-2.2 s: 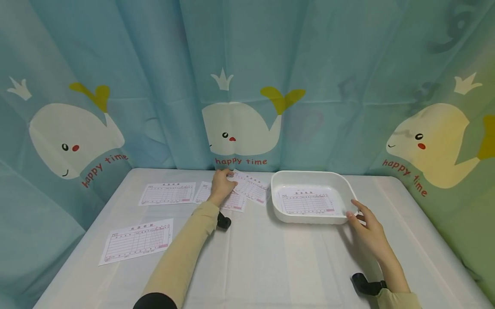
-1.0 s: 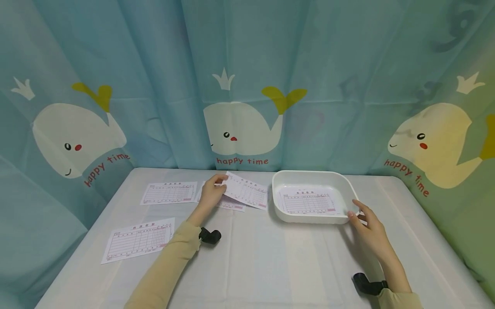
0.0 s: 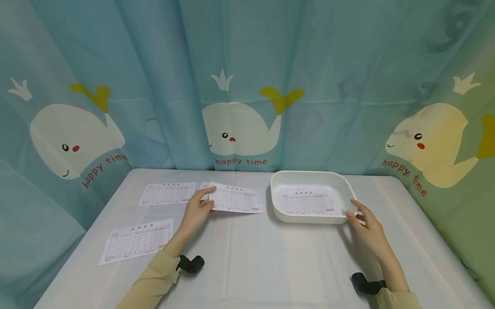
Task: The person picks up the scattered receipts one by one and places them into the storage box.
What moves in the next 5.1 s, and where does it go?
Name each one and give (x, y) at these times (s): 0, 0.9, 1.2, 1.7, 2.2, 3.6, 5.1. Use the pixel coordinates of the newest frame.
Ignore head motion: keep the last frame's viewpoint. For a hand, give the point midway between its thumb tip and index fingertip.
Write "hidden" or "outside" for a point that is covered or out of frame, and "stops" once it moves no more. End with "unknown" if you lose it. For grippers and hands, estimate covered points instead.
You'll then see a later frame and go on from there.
white receipt with red print: (235, 198) (238, 194) (246, 192) (266, 190) (284, 184) (312, 194) (305, 201)
left hand: (214, 195) (212, 194) (219, 192) (239, 190) (261, 183) (298, 185) (270, 185)

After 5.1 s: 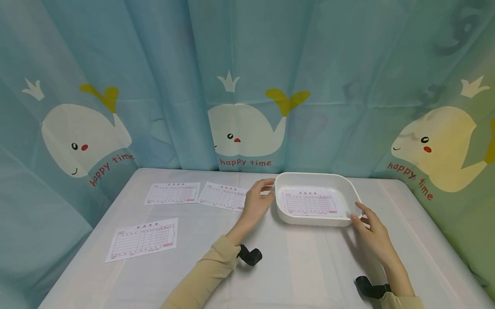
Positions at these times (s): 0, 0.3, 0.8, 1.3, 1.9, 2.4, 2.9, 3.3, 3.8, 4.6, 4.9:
left hand: (274, 186) (257, 185) (234, 183) (218, 182) (208, 181) (206, 182) (208, 186) (210, 186) (212, 186) (213, 189) (210, 190)

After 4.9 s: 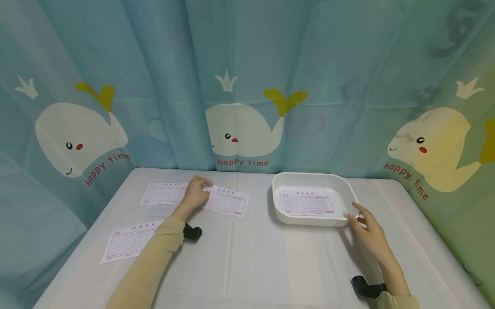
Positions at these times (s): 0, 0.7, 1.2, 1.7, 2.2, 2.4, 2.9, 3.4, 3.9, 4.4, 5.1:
white receipt with red print: (224, 201) (222, 201) (223, 203) (224, 201) (232, 197) (236, 195) (248, 193) (269, 192) (293, 192) (306, 189) (313, 198)
left hand: (207, 190) (200, 189) (199, 192) (198, 194) (204, 191) (207, 189) (221, 187) (243, 186) (265, 185) (281, 180) (296, 184)

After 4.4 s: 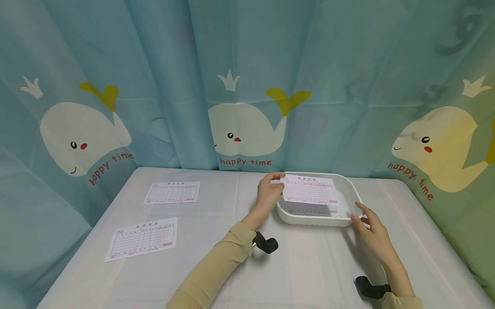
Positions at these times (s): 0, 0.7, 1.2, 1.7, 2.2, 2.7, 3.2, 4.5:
white receipt with red print: (309, 189) (316, 198) (314, 200) (310, 203) stops
left hand: (284, 180) (298, 183) (299, 184) (298, 185) (288, 185) (267, 187) (238, 193) (142, 205)

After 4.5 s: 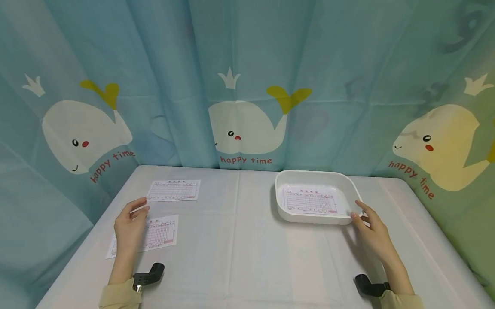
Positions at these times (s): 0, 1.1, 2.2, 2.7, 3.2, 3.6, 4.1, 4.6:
white receipt with red print: (145, 236) (145, 236) (144, 235) (144, 235) (152, 234) (162, 230) (182, 223) (198, 216)
left hand: (143, 203) (115, 224) (123, 231) (123, 231) (122, 223) (131, 219) (151, 213) (167, 210)

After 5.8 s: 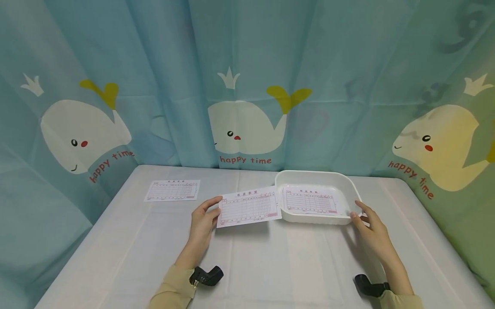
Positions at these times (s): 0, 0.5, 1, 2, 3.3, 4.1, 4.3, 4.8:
white receipt with red print: (248, 207) (272, 193) (293, 185) (316, 192) (309, 201) stops
left hand: (220, 204) (244, 190) (264, 180) (297, 179) (292, 178) (258, 182) (247, 181) (218, 177)

